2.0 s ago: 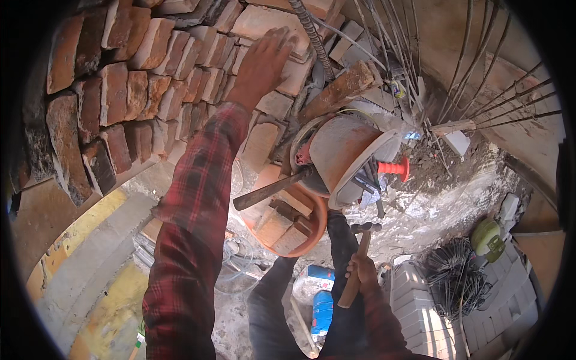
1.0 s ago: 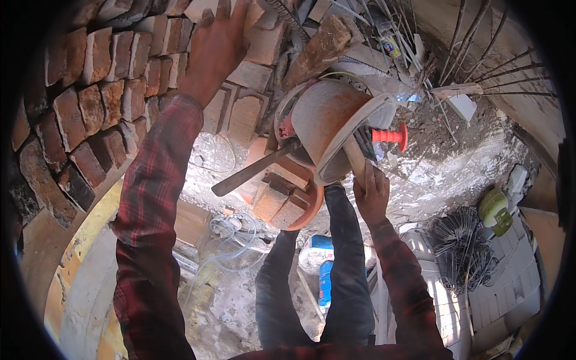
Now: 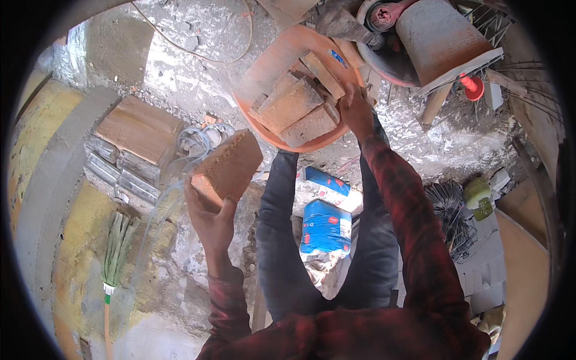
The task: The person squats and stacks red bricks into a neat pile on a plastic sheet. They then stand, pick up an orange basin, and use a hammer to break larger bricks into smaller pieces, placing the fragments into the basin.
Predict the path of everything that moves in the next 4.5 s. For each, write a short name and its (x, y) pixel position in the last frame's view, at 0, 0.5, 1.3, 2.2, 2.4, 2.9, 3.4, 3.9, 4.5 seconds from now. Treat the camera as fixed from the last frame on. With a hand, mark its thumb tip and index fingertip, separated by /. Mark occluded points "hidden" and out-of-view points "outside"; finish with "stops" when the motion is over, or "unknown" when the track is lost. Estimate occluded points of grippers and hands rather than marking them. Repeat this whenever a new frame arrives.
red brick: (228, 166) (280, 184) (269, 174) (296, 100) (297, 100) (287, 105) stops
small red brick piece: (349, 51) (350, 41) (338, 70) (321, 57) stops
red brick: hidden hidden hidden (350, 87) (331, 87) stops
left hand: (228, 196)/(192, 170) (283, 206)/(263, 186) (273, 196)/(256, 178) (296, 103)/(273, 83) (297, 111)/(276, 92) (286, 176)/(280, 169) (323, 221)/(310, 212) (331, 213)/(319, 206) (320, 216)/(309, 212)
right hand: (344, 97)/(351, 84) (357, 59)/(373, 47) (350, 78)/(367, 65) (343, 112)/(371, 84) (342, 108)/(349, 80) (346, 112)/(344, 87) unknown

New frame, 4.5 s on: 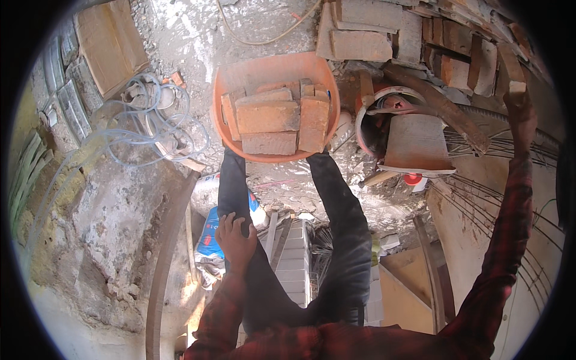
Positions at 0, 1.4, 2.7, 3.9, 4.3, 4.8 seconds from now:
red brick: (511, 69) (268, 128) stops
red brick: (483, 66) (483, 66) (483, 66) (318, 129) (313, 130) (311, 122)
left hand: (250, 227)/(242, 219) (206, 212)/(198, 204) (266, 224)/(255, 220) (226, 219)/(218, 214) (225, 217)/(217, 212) (258, 219)/(250, 216)
right hand: (508, 92)/(517, 87) (264, 147)/(264, 111) (473, 62)/(489, 67) (322, 131)/(346, 124) (315, 136)/(337, 123) (480, 78)/(492, 74)

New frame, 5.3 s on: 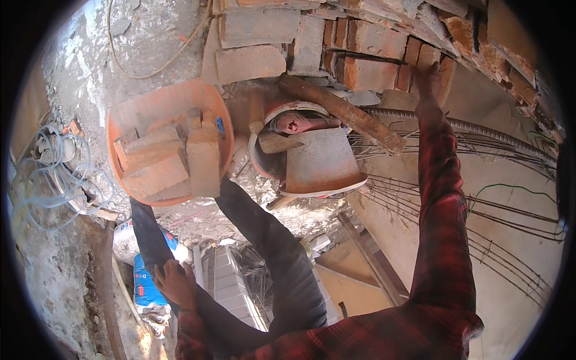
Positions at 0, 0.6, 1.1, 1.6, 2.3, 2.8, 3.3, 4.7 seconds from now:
red brick: (427, 65) (418, 76) (270, 236) (207, 174) (209, 183) (209, 183) (209, 183) hidden
left hand: (184, 266)/(175, 264) (172, 271)/(166, 269) (149, 273)/(142, 269) (129, 270)/(122, 265) (60, 267)/(54, 254) (130, 323)/(124, 323) (111, 329)/(96, 320) (376, 322)/(381, 313)
right hand: (412, 66)/(434, 65) (417, 91)/(429, 83) (281, 245)/(304, 211) (210, 186)/(235, 165) (242, 300)/(241, 295) (298, 291)/(302, 274) (272, 280)/(274, 270) (308, 295)/(304, 290)

